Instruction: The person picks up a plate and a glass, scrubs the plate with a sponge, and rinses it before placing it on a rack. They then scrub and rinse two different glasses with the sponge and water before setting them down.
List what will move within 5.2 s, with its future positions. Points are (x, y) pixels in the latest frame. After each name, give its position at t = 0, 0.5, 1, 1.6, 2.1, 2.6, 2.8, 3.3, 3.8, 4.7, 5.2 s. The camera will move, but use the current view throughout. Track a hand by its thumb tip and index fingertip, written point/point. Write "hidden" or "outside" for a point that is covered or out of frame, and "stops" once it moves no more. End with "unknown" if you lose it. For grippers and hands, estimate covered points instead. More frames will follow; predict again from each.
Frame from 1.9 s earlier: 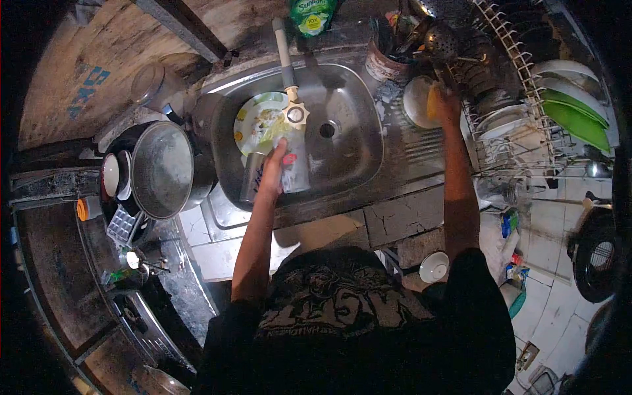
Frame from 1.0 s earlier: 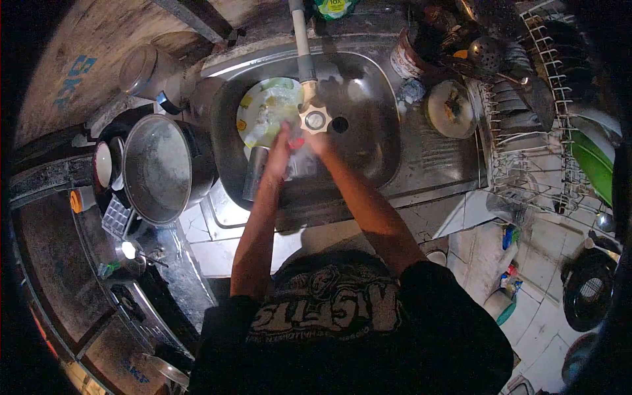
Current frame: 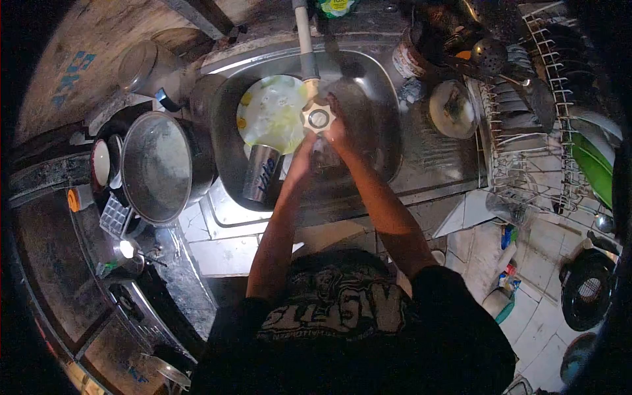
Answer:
clear plastic cup: (334, 104) (326, 149) (325, 147) (339, 119) (305, 139) (300, 146) (304, 160) (324, 154) (307, 152) (307, 156) (316, 146)
left hand: (307, 130)/(317, 127) (310, 126)/(318, 124) (322, 108)/(325, 102) (317, 109)/(319, 109) (269, 159)/(271, 155) (281, 163)/(276, 150) (300, 176)/(293, 153) (319, 175)/(317, 160) (300, 173)/(289, 158) (307, 180)/(289, 154) (315, 169)/(301, 147)
right hand: (320, 112)/(328, 92) (324, 107)/(332, 94) (330, 128)/(354, 97) (335, 137)/(350, 97) (309, 152)/(315, 117) (304, 157)/(312, 128) (312, 159)/(318, 133) (334, 142)/(328, 133) (312, 151)/(317, 116) (307, 160)/(314, 133) (337, 125)/(332, 123)

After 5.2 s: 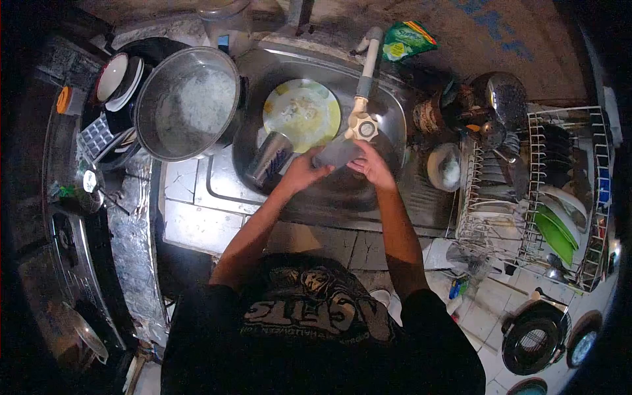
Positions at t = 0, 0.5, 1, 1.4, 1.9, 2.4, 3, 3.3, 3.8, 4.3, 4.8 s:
clear plastic cup: (337, 154) (330, 155) (326, 155) (324, 156) (325, 163) (339, 163) (388, 195) (416, 215) (323, 358) (299, 389) (310, 385)
left hand: (332, 172)/(322, 150) (324, 172)/(312, 151) (308, 174)/(298, 153) (309, 178)/(299, 154) (316, 187)/(309, 161) (336, 181)/(322, 150) (321, 203)/(302, 163) (283, 221)/(274, 191) (341, 323)/(357, 312) (332, 350)/(345, 348) (323, 344)/(335, 340)
right hand: (361, 144)/(354, 141) (356, 143)/(348, 142) (337, 156)/(352, 134) (336, 158)/(351, 135) (349, 156)/(347, 152) (363, 162)/(358, 160) (384, 205)/(416, 186) (402, 225)/(433, 216) (315, 359)/(312, 353) (294, 384)/(286, 389) (306, 380)/(303, 385)

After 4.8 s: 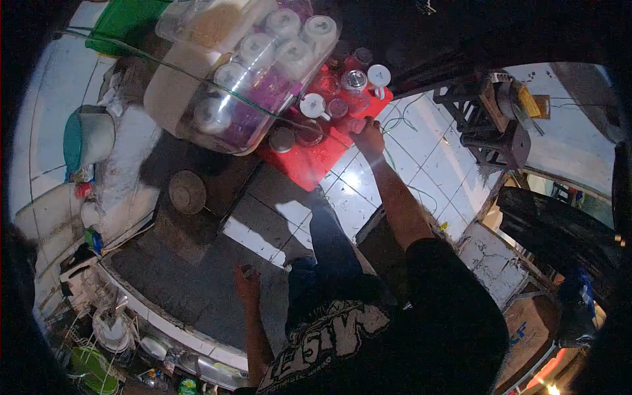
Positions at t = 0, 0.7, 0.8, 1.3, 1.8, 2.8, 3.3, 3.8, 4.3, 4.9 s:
clear plastic cup: (353, 124) (336, 135) (336, 135) (336, 135) hidden hidden hidden hidden hidden hidden
steel tumbler with blue lettering: (250, 372) (250, 372) (250, 372) (250, 372) (248, 372) (219, 371) (218, 369) (213, 357) (218, 359) (225, 363)
left hand: (256, 274)/(241, 261) (266, 286)/(250, 275) (264, 290)/(250, 280) (242, 376)/(236, 373) (248, 383)/(249, 390) (235, 373)/(238, 381) (226, 379)/(228, 386) (214, 378)/(213, 370) (216, 376)/(216, 371) (221, 377)/(224, 377)
right hand: (351, 134)/(368, 118) (341, 150)/(359, 135) (342, 165)/(356, 151) (272, 291)/(271, 287) (231, 388)/(233, 382) (222, 386)/(212, 384) (222, 388)/(212, 388) (206, 381)/(195, 371) (153, 342)/(147, 336) (155, 352)/(151, 344)

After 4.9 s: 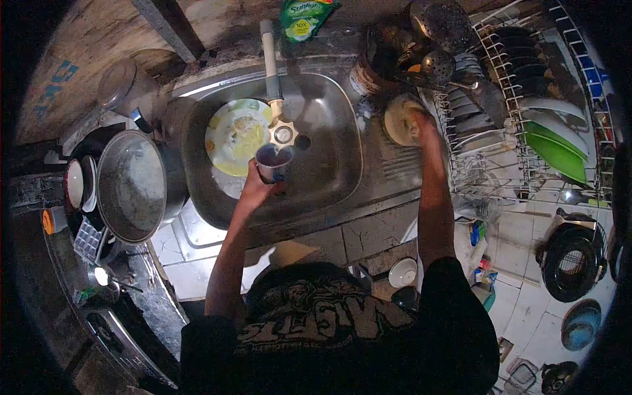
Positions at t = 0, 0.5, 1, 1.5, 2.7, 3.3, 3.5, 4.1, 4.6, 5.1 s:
steel tumbler with blue lettering: (274, 164) (259, 191) (250, 191) (267, 209) (273, 250) (274, 224) (277, 256) (274, 246) (260, 273) (225, 231)
yellow dish sponge: (409, 118) (408, 117) (406, 121) (275, 209) hidden hidden hidden hidden (346, 180) (228, 186)
left hand: (285, 183)/(265, 156) (255, 211)/(243, 180) (242, 208)/(234, 175) (274, 219)/(260, 182) (275, 256)/(284, 229) (281, 220)/(281, 187) (281, 259)/(292, 222) (273, 254)/(290, 199) (258, 278)/(254, 201) (195, 205)/(228, 174)
right hand: (408, 110)/(409, 108) (404, 108)/(414, 110) (408, 111)/(414, 105) (294, 211)/(280, 208) (274, 261)/(262, 250) (272, 228)/(267, 224) (299, 245)/(285, 241) (298, 235)/(289, 232) (373, 197)/(360, 168) (233, 225)/(246, 215)

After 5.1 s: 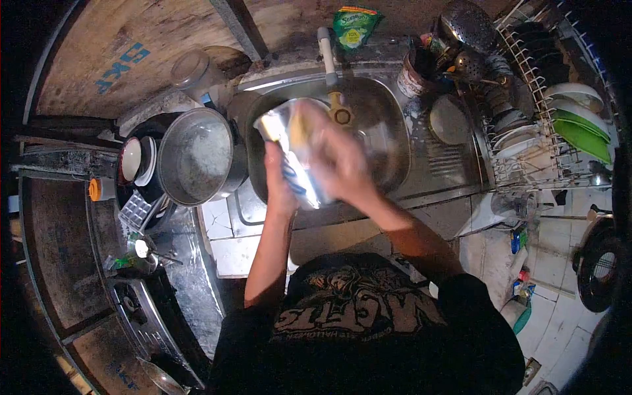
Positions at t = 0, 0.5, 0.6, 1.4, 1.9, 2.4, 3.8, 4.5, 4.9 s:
steel tumbler with blue lettering: (296, 153) (307, 145) (294, 123) (293, 127) (294, 121) (300, 141) (259, 119) (292, 169) (322, 165)
yellow dish sponge: (301, 126) (320, 127) (302, 158) (301, 160) (296, 167) hidden (317, 129) (388, 159) (447, 118)
left hand: (268, 148)/(297, 132) (279, 119)/(311, 119) (275, 114)/(303, 112) (279, 125)/(298, 118) (272, 120)/(299, 117) (281, 123)/(294, 117) (265, 110)/(245, 108) (312, 177)/(279, 156) (332, 169)/(313, 152)
right hand: (300, 159)/(313, 151) (307, 146)/(304, 143) (306, 149)/(306, 145) (303, 152)/(295, 148) (294, 157)/(282, 136) (311, 133)/(290, 100) (313, 110)/(301, 102) (390, 145)/(376, 143) (449, 106)/(453, 105)

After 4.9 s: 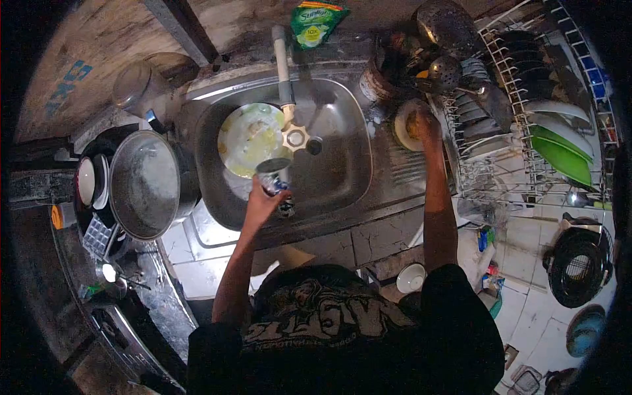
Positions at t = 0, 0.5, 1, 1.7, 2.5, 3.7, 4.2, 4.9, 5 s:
steel tumbler with blue lettering: (276, 184) (290, 166) (279, 132) (305, 124) (300, 163) (289, 161) (275, 160) (276, 157) (276, 162)
left hand: (288, 188)/(267, 169) (285, 152)/(282, 144) (274, 129)/(279, 128) (298, 131)/(304, 127) (285, 151)/(298, 155) (276, 189)/(271, 168) (265, 186)/(253, 166) (257, 185)/(244, 166) (261, 185)/(247, 166)
right hand: (417, 114)/(421, 110) (301, 141)/(296, 143) (280, 145)/(280, 134) (305, 130)/(303, 116) (303, 143)/(303, 124) (294, 173)/(294, 137) (284, 173)/(288, 140) stops

